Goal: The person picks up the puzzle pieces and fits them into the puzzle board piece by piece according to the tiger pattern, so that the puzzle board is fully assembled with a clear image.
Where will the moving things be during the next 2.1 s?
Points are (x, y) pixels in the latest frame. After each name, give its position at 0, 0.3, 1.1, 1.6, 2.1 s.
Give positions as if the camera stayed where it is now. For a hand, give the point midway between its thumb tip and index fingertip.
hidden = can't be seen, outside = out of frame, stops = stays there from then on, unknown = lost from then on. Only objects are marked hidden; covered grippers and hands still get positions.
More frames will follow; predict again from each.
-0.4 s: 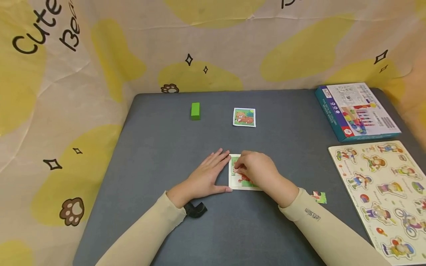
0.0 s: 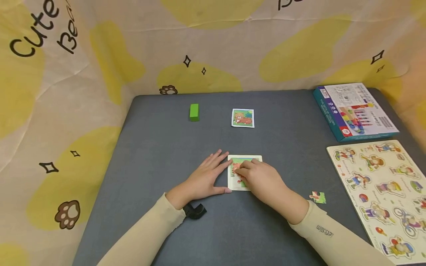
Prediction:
green and orange corner puzzle piece: (317, 197) (313, 197) (301, 195) (248, 179) (235, 181)
right hand: (239, 176) (269, 182) (294, 199) (248, 178) (233, 177)

